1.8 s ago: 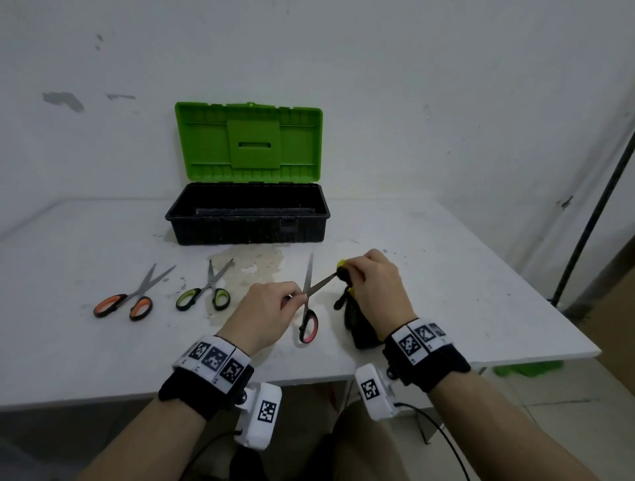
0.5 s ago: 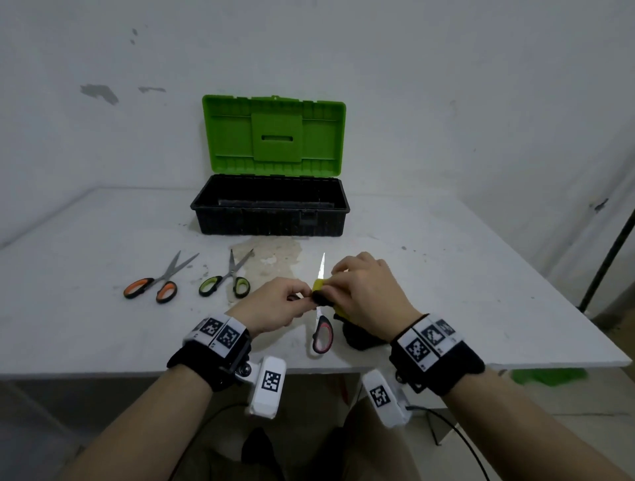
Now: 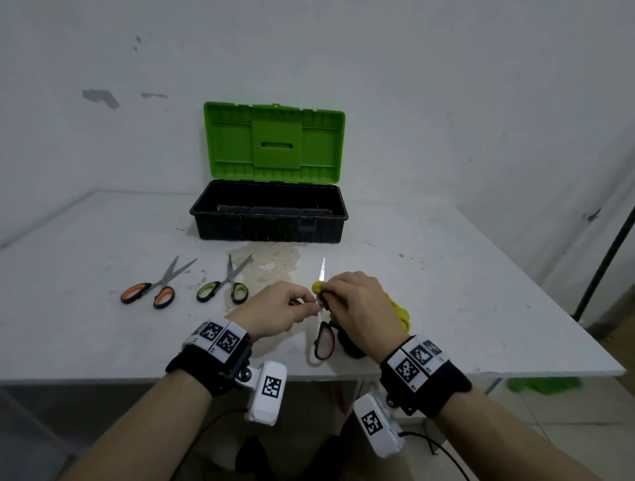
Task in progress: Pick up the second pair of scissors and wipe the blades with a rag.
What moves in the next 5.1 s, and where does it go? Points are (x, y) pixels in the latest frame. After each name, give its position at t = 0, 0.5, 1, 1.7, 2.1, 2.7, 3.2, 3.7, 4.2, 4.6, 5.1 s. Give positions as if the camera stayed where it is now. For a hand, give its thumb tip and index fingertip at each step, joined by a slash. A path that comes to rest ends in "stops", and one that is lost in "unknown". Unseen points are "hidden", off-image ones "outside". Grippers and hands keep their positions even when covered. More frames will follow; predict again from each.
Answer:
red-and-black-handled scissors: (320, 307) (323, 313) (323, 324) (322, 320) (326, 324) (321, 310) (325, 310) (325, 307) (332, 299) (332, 298) (336, 293)
yellow and dark grey rag: (365, 321) (361, 325) (352, 331) (354, 314) (357, 321) (355, 326) (355, 338) (359, 336) (356, 331) (356, 332) (362, 333)
left hand: (320, 304)/(316, 315) (322, 311)/(316, 320) (322, 315)/(319, 325) (322, 321)/(318, 330) (323, 325)/(321, 334) (314, 308)/(318, 321) (318, 307)/(322, 320) (317, 302)/(322, 314) (311, 300)/(322, 301) (314, 298)/(319, 304) (319, 291)/(320, 295)
right hand: (323, 296)/(318, 292) (328, 297)/(319, 296) (322, 296)/(319, 297) (341, 266)/(335, 271) (338, 274)/(333, 282) (343, 294)/(331, 301) (338, 313)/(323, 318) (340, 324)/(327, 323) (354, 297)/(336, 301) (353, 308)/(339, 308) (348, 319)/(335, 319)

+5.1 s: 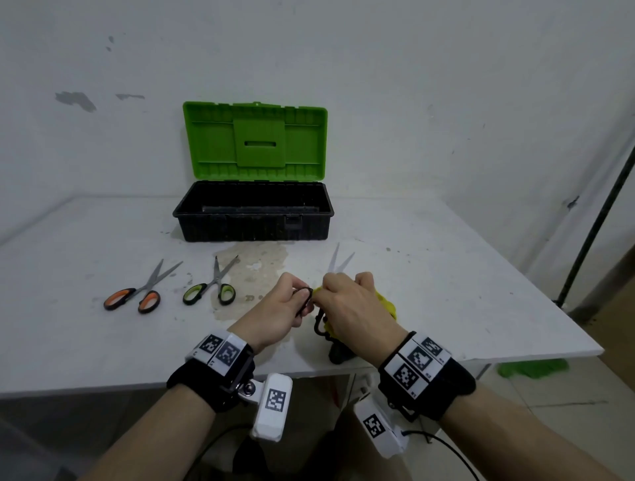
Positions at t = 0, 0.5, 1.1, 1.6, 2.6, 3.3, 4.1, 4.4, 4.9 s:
red-and-black-handled scissors: (322, 290) (319, 292) (322, 286) (319, 281) (303, 295) (318, 294) (319, 294) (316, 298) (314, 299)
yellow and dark grey rag: (349, 327) (345, 325) (350, 322) (346, 322) (354, 316) (347, 316) (352, 324) (361, 306) (357, 310)
left hand: (305, 288)/(307, 292) (306, 289)/(308, 292) (302, 290)/(319, 289) (311, 291)/(318, 289) (303, 295)/(301, 295) (318, 295)/(314, 298) (324, 296)/(318, 303) (317, 300)/(314, 307) (315, 299)/(311, 305)
right hand: (335, 315)/(322, 315) (339, 301)/(327, 304) (344, 283)/(330, 288) (330, 278)/(318, 278) (334, 284)/(332, 277) (321, 280)/(324, 265) (328, 289)/(326, 283) (348, 254)/(347, 252) (343, 263)/(342, 261)

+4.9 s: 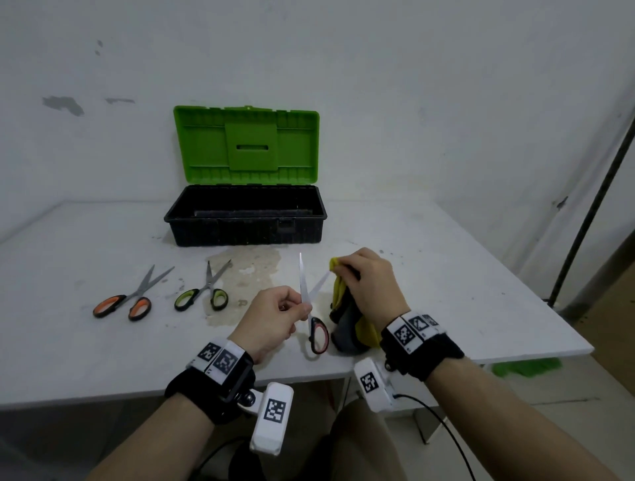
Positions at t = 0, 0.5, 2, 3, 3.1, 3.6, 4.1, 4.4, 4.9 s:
red-and-black-handled scissors: (307, 303) (306, 301) (302, 310) (302, 315) (304, 315) (304, 316) (306, 313) (300, 309) (301, 317)
yellow and dark grey rag: (350, 313) (350, 319) (352, 321) (338, 338) (337, 334) (336, 337) (338, 334) (340, 330) (340, 339)
left hand: (308, 303)/(304, 309) (308, 304)/(303, 309) (302, 312)/(295, 310) (298, 316)/(298, 315) (301, 317)/(299, 315) (302, 317)/(301, 316) (303, 315)/(302, 314) (296, 308)/(298, 308) (293, 309)/(302, 309)
right hand: (335, 266)/(335, 264) (335, 270)/(334, 270) (334, 276)/(332, 275) (302, 305)/(301, 305) (305, 295)/(305, 297) (308, 297)/(305, 300) (311, 293)/(310, 299) (312, 285)/(310, 291) (304, 314)/(300, 315)

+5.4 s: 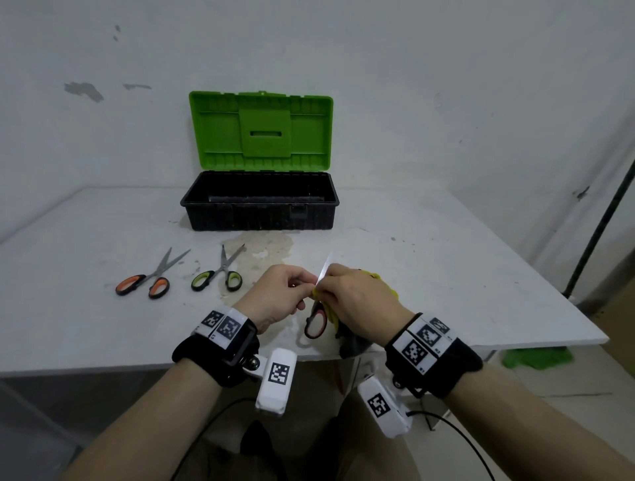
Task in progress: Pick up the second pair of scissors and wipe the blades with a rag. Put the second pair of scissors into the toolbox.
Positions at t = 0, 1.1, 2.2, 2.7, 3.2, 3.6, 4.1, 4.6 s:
red-and-black-handled scissors: (316, 295) (317, 289) (322, 282) (319, 266) (320, 251) (325, 241) (312, 236) (297, 212)
yellow and dark grey rag: (352, 322) (355, 323) (356, 318) (372, 293) (369, 301) stops
left hand: (310, 285)/(319, 284) (304, 292)/(321, 283) (306, 289)/(322, 276) (301, 279)/(317, 263) (306, 269)/(319, 251) (301, 262)/(309, 254) (301, 261)/(304, 254) (292, 234)/(292, 228)
right hand: (317, 292)/(315, 294) (316, 285)/(316, 287) (330, 273)/(329, 278) (373, 243)/(374, 250) (342, 255)/(348, 252) (337, 256)/(338, 269) (322, 252)/(321, 261) (293, 230)/(307, 240)

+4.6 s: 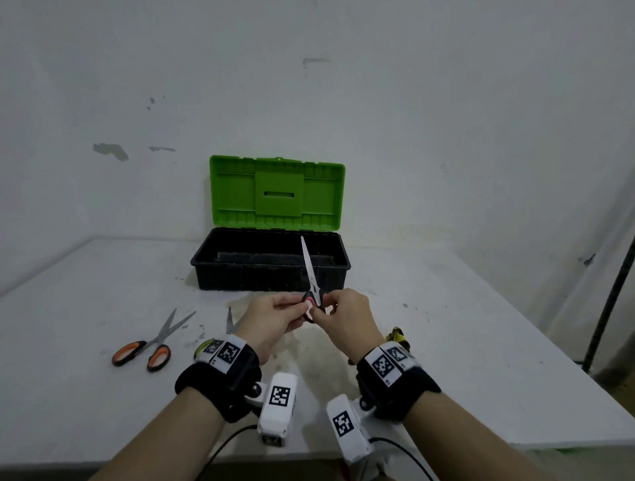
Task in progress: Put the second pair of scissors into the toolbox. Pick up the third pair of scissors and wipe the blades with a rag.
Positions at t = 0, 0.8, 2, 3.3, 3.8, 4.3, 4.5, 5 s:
red-and-black-handled scissors: (313, 283) (295, 246) hidden hidden hidden hidden hidden hidden
green-and-black-handled scissors: (229, 331) (229, 331) (229, 331) (256, 320) (292, 358) (296, 356) (301, 363) (310, 376)
yellow and dark grey rag: (394, 343) (394, 343) (394, 343) (388, 384) (378, 385) (367, 387) (355, 391) (351, 405)
left hand: (306, 306)/(306, 298) (197, 258)/(199, 256) (191, 261)/(189, 258) (245, 337)/(250, 339) (300, 371)/(289, 377) (306, 369)/(293, 374) (309, 377)/(296, 383) (323, 386)/(309, 391)
right hand: (308, 302)/(322, 313) (289, 253)/(307, 254) (291, 257)/(298, 261) (392, 362)/(412, 371) (376, 375)/(378, 359) (371, 343)/(350, 344) (355, 346)/(345, 342) (324, 366)/(320, 359)

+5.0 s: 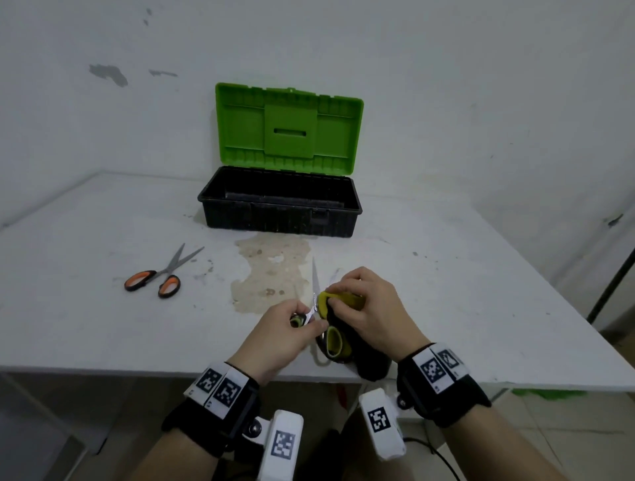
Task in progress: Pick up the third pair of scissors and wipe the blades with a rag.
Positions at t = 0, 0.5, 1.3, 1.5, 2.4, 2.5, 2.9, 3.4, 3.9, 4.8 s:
yellow and dark grey rag: (355, 335) (357, 337) (367, 317) (358, 331) (359, 339) (359, 337) (355, 337) (373, 332) (356, 349) (363, 341)
left hand: (328, 318)/(314, 323) (328, 310)/(317, 317) (325, 313)/(318, 326) (327, 312)/(318, 325) (326, 312)/(316, 322) (326, 311)/(316, 321) (321, 315)/(309, 324) (318, 318)/(305, 326) (319, 317)/(310, 333) (320, 320)/(315, 338)
right hand: (330, 300)/(326, 294) (338, 300)/(337, 293) (355, 274)/(350, 269) (336, 302)/(326, 297) (337, 292)/(332, 298) (341, 289)/(337, 295) (341, 296)/(334, 296) (352, 290)/(348, 282) (322, 312)/(315, 316) (337, 291)/(331, 293)

